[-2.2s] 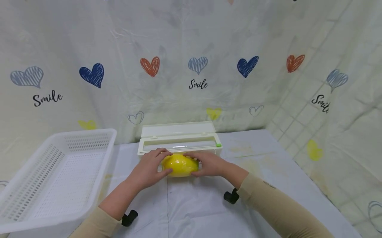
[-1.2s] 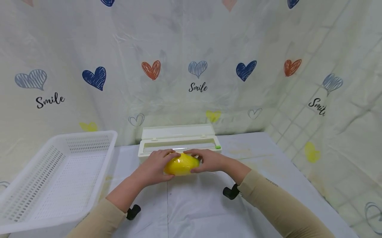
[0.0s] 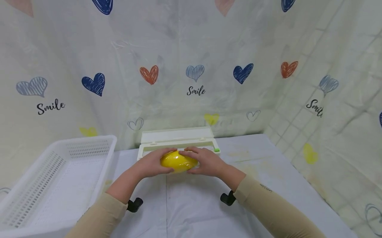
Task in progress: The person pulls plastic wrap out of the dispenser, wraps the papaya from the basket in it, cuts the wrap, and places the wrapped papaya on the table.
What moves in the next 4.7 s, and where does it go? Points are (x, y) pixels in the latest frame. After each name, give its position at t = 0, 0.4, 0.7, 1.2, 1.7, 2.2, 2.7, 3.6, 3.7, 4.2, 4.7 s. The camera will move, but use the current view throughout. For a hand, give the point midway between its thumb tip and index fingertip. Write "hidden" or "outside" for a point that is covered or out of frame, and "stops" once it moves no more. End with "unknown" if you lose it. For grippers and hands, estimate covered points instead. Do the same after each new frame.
yellow papaya: (179, 161) (178, 160) (178, 158) (178, 157) (177, 155) (178, 149) (178, 142) (178, 132) (179, 131) (178, 127) (179, 126)
sheet of clear plastic wrap: (179, 155) (179, 155) (178, 153) (179, 153) (178, 152) (178, 148) (179, 142) (178, 139) (179, 138) stops
left hand: (180, 160) (176, 157) (176, 161) (175, 159) (175, 157) (175, 150) (175, 143) (175, 133) (175, 132) (175, 127) (176, 127)
right hand: (188, 164) (187, 161) (187, 159) (189, 156) (190, 155) (191, 150) (191, 142) (191, 132) (192, 131) (191, 126) (192, 125)

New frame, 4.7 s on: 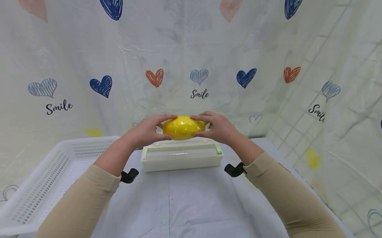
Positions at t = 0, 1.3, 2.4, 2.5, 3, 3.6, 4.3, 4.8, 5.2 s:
yellow papaya: (183, 128) (185, 171) (183, 166) (183, 167) (182, 166) (184, 162) (184, 157) (185, 150) (185, 144)
sheet of clear plastic wrap: (183, 137) (185, 163) (184, 161) (184, 161) (183, 161) (184, 158) (184, 153) (185, 149) (185, 144)
left hand: (180, 129) (182, 169) (183, 168) (183, 168) (180, 165) (180, 165) (179, 157) (180, 152) (180, 145)
right hand: (196, 127) (197, 169) (194, 167) (193, 169) (192, 169) (193, 164) (198, 158) (199, 152) (199, 145)

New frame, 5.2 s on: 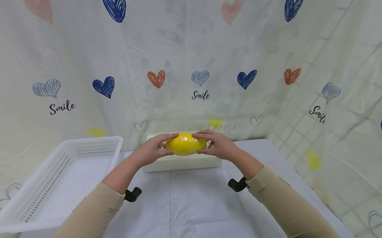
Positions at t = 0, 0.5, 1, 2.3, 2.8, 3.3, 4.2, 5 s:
yellow papaya: (186, 144) (186, 137) (185, 133) (185, 147) (185, 171) (184, 180) stops
sheet of clear plastic wrap: (186, 144) (186, 142) (185, 139) (185, 144) (183, 164) (183, 173) stops
left hand: (181, 145) (181, 137) (181, 133) (179, 147) (180, 171) (181, 180) (176, 178) (179, 181)
right hand: (200, 145) (199, 138) (199, 133) (199, 146) (199, 170) (197, 179) (196, 178) (208, 179)

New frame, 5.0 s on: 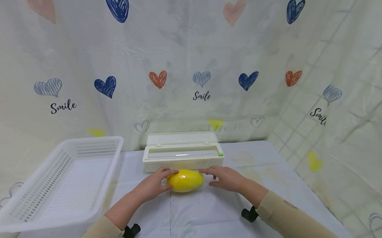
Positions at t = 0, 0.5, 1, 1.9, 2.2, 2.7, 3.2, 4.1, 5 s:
sheet of clear plastic wrap: (186, 174) (201, 171) stops
left hand: (180, 181) (180, 180) (185, 168) (210, 155) (216, 156) (225, 157) (224, 157) (223, 156) (204, 158)
right hand: (209, 180) (208, 180) (216, 169) (221, 156) stops

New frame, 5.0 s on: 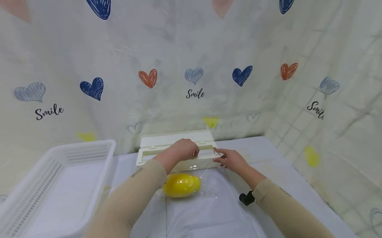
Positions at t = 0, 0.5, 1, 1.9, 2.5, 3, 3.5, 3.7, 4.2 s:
sheet of clear plastic wrap: (189, 179) (189, 179) (189, 179) (189, 179) (189, 179) (189, 179) (176, 182) (177, 182) (179, 185)
left hand: (199, 158) (186, 160) (165, 161) (148, 167) (150, 166) (151, 166) (153, 165) (152, 167) (151, 175)
right hand: (219, 156) (219, 156) (219, 156) (219, 155) (220, 155) (217, 159) (215, 160) (216, 162) (220, 170)

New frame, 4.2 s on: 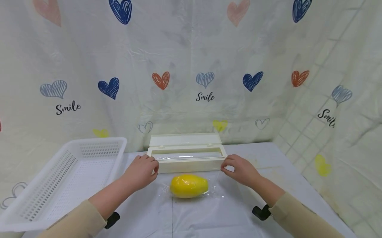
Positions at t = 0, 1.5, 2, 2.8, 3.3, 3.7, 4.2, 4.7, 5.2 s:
yellow papaya: (189, 186) (190, 192) (190, 194) (190, 199) (191, 196) (192, 194) (192, 194) (194, 194) (192, 197)
sheet of clear plastic wrap: (190, 182) (193, 190) (194, 192) (191, 198) (192, 196) (193, 194) (197, 200) (200, 202) (195, 208)
left hand: (160, 174) (162, 199) (166, 196) (184, 200) (185, 191) (178, 193) (186, 200) (193, 193) (192, 193)
right hand: (227, 172) (230, 193) (231, 188) (200, 196) (198, 195) (198, 191) (200, 188) (205, 189) (204, 194)

